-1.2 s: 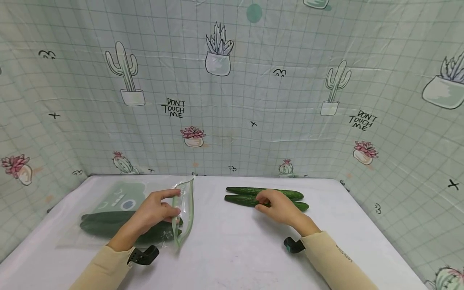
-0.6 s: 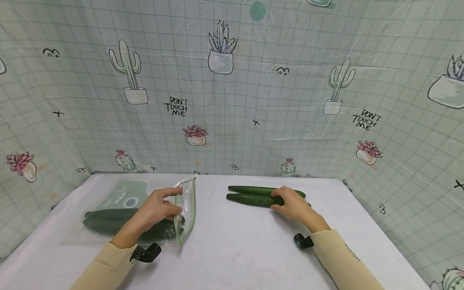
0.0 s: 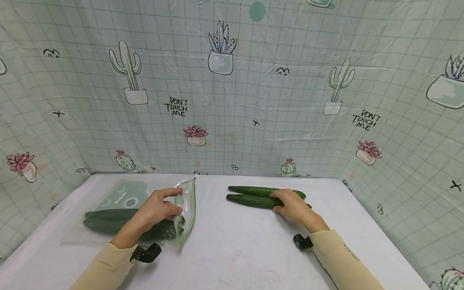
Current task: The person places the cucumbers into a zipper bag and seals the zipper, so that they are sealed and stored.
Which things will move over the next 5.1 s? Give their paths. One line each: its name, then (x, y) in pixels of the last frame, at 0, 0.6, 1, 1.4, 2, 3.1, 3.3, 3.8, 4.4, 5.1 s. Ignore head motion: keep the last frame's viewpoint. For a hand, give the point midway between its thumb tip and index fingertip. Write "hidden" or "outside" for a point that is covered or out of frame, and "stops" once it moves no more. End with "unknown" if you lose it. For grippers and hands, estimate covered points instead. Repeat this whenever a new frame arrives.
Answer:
long green cucumber: (268, 202) (258, 204) (242, 209) (223, 211) (196, 209) (196, 211) (196, 211) (196, 211) (172, 207) (167, 206)
right hand: (272, 202) (265, 203) (252, 208) (233, 211) (207, 208) (219, 212) (225, 212) (225, 211) (204, 208) (208, 208)

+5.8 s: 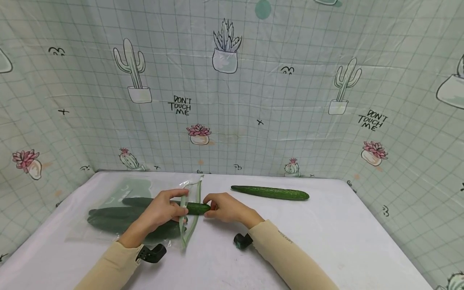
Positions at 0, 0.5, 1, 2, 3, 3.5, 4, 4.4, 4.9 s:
long green cucumber: (167, 205) (155, 203) (149, 202) stops
long green cucumber: (270, 193) (270, 193) (270, 193) (270, 193) (270, 193) (271, 192) (270, 192) (269, 192) (250, 194)
right hand: (206, 208) (195, 209) (190, 212) (210, 206) (267, 194) (278, 192) (278, 193) (277, 192) (261, 196)

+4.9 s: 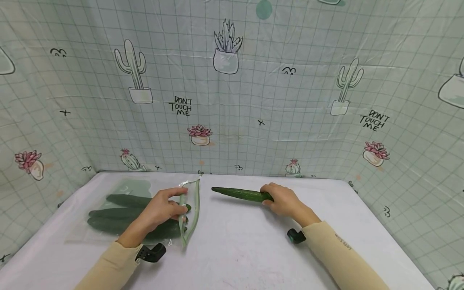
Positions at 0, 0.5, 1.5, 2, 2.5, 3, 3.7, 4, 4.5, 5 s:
long green cucumber: (251, 195) (230, 203) (196, 198) (197, 202) (197, 202) (198, 202) (179, 200) (170, 199) (165, 198) (157, 196)
right hand: (262, 197) (244, 204) (210, 198) (215, 200) (233, 203) (234, 202) (216, 199) (206, 199) (202, 202) (195, 204)

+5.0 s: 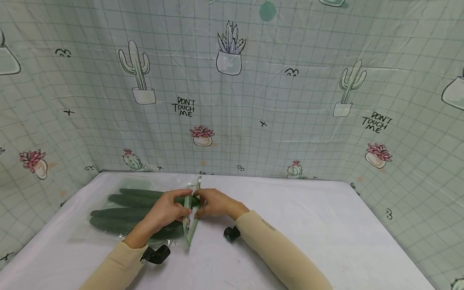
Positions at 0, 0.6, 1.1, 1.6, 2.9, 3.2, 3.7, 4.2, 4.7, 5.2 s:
left hand: (194, 199) (193, 196) (191, 195) (193, 196) (190, 178) (193, 174) (198, 176) stops
right hand: (196, 204) (193, 206) (193, 206) (203, 188) (199, 180) (198, 182) (199, 182) (199, 181) (200, 183) (199, 194)

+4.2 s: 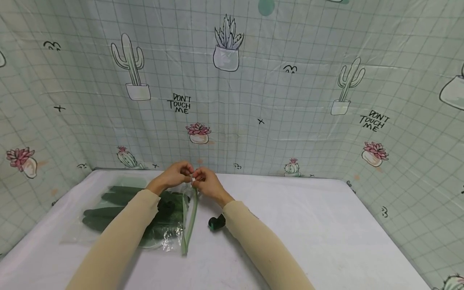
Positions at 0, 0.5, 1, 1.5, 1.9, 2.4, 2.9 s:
right hand: (196, 180) (197, 181) (196, 193) (193, 212) (191, 224) (185, 240) (185, 246)

